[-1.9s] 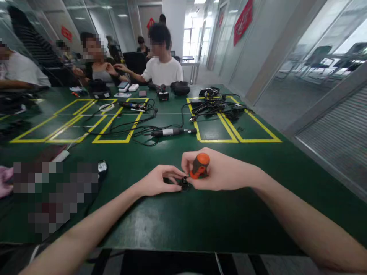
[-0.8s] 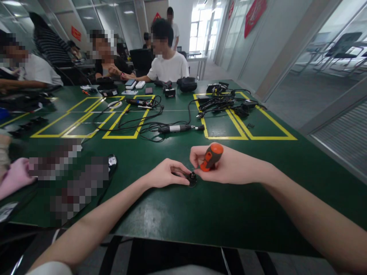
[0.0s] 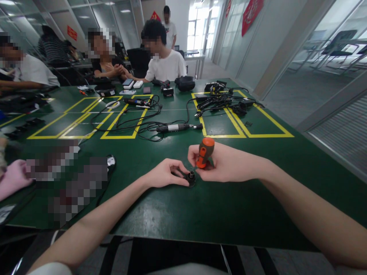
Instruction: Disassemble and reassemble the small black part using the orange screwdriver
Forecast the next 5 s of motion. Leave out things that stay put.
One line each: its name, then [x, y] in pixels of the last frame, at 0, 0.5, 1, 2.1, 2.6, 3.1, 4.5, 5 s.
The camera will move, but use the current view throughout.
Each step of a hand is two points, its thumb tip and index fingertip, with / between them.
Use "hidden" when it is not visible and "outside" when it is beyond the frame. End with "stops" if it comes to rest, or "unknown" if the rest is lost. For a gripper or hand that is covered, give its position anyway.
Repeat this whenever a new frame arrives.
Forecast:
orange and gray screwdriver: [204, 156] [207, 158] [212, 159] [211, 145] [204, 144] [207, 148] [204, 148] [200, 143]
small black part: [188, 177] [188, 179] [188, 179] [187, 171] stops
left hand: [191, 188]/[187, 177] [191, 191]/[187, 179] [190, 191]/[187, 179] [191, 179]/[188, 171] [188, 175]/[181, 175] [186, 173]/[178, 176] stops
right hand: [198, 177]/[198, 172] [197, 179]/[198, 173] [197, 178]/[197, 173] [194, 162]/[196, 158] [197, 164]/[196, 159] [194, 164]/[194, 158] [196, 169]/[193, 154] [196, 164]/[196, 157]

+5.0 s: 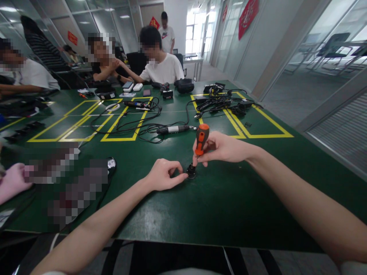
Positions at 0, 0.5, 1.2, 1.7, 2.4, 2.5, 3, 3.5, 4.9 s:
orange and gray screwdriver: [201, 144] [199, 145] [194, 151] [196, 148] [200, 145] [199, 148] [198, 152] [198, 155] [200, 155]
small black part: [190, 171] [191, 172] [192, 172] [200, 169] [201, 173] [201, 174] [201, 173] [203, 175] [205, 174]
left hand: [186, 175]/[180, 177] [185, 145]/[193, 115] [223, 149]/[194, 153] [205, 133]/[231, 126] [229, 152]/[219, 141] [229, 152]/[206, 145] [208, 141]/[224, 137] [208, 149]/[224, 144] [211, 148]/[218, 146]
right hand: [197, 165]/[197, 158] [197, 167]/[195, 163] [196, 177]/[184, 172] [194, 178]/[194, 168] [194, 180]/[192, 170] [195, 180]/[193, 172] [196, 179]/[193, 173] [196, 180]/[195, 175] [195, 181]/[198, 174]

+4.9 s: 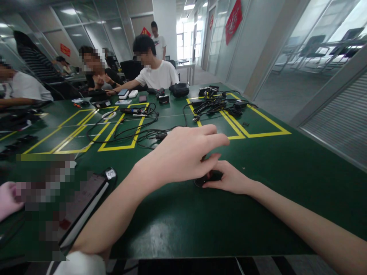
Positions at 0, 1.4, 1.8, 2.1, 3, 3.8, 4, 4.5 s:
small black part: [209, 178] [208, 178] [201, 178] [200, 180] [203, 180] stops
left hand: [214, 151]/[221, 149] [209, 152]/[230, 148] [216, 151]/[221, 144] [218, 153]/[225, 147] [207, 150]/[230, 149] [210, 150]/[224, 146] stops
right hand: [200, 186]/[202, 179] [203, 183]/[203, 180] [202, 184]/[194, 179] [201, 187]/[195, 179] [201, 192]/[195, 178] [200, 190]/[194, 180] stops

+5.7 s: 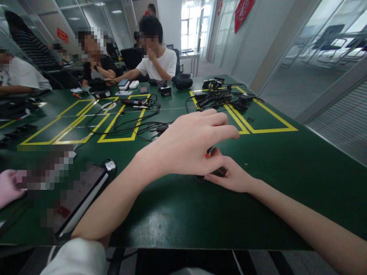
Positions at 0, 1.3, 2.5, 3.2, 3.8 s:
orange and gray screwdriver: [209, 153] hidden hidden [209, 146] [204, 147]
small black part: [212, 174] [201, 175] [202, 173] [207, 171] [203, 173]
left hand: [215, 147]/[228, 143] [216, 144]/[233, 146] [214, 138]/[226, 142] [218, 142]/[229, 144] [208, 141]/[225, 138]
right hand: [202, 176]/[200, 171] [232, 135]/[214, 144] [209, 175]/[199, 166] [201, 180]/[196, 171] [199, 181]/[194, 171]

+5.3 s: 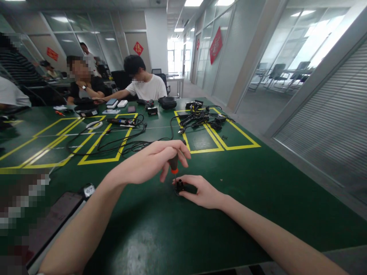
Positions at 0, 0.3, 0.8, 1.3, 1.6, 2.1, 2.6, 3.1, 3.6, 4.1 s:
orange and gray screwdriver: [174, 165] [176, 165] [172, 163] [173, 161] [174, 161] [174, 161] [176, 159] [176, 156] [176, 155] [176, 158]
left hand: [179, 150]/[189, 163] [182, 147]/[181, 163] [173, 153]/[177, 155] [175, 149]/[181, 146] [178, 145]/[178, 150] [178, 144]/[176, 146] [180, 146]/[184, 148] [180, 143]/[181, 147] [180, 140]/[181, 144] [183, 142]/[181, 148]
right hand: [179, 194]/[172, 185] [179, 195]/[173, 186] [178, 195]/[170, 187] [179, 194]/[171, 185] [178, 193]/[172, 185] [178, 192]/[171, 184] [179, 187]/[172, 180] stops

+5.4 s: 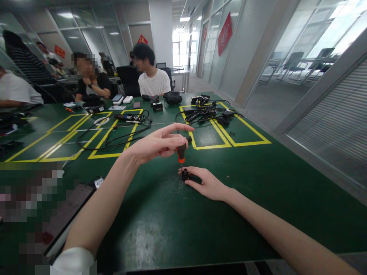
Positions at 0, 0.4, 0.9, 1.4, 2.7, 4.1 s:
left hand: [191, 142]/[193, 135] [189, 141]/[189, 148] [192, 146]/[183, 144] [197, 148]/[178, 152] [189, 149]/[197, 142] [187, 151]/[195, 150]

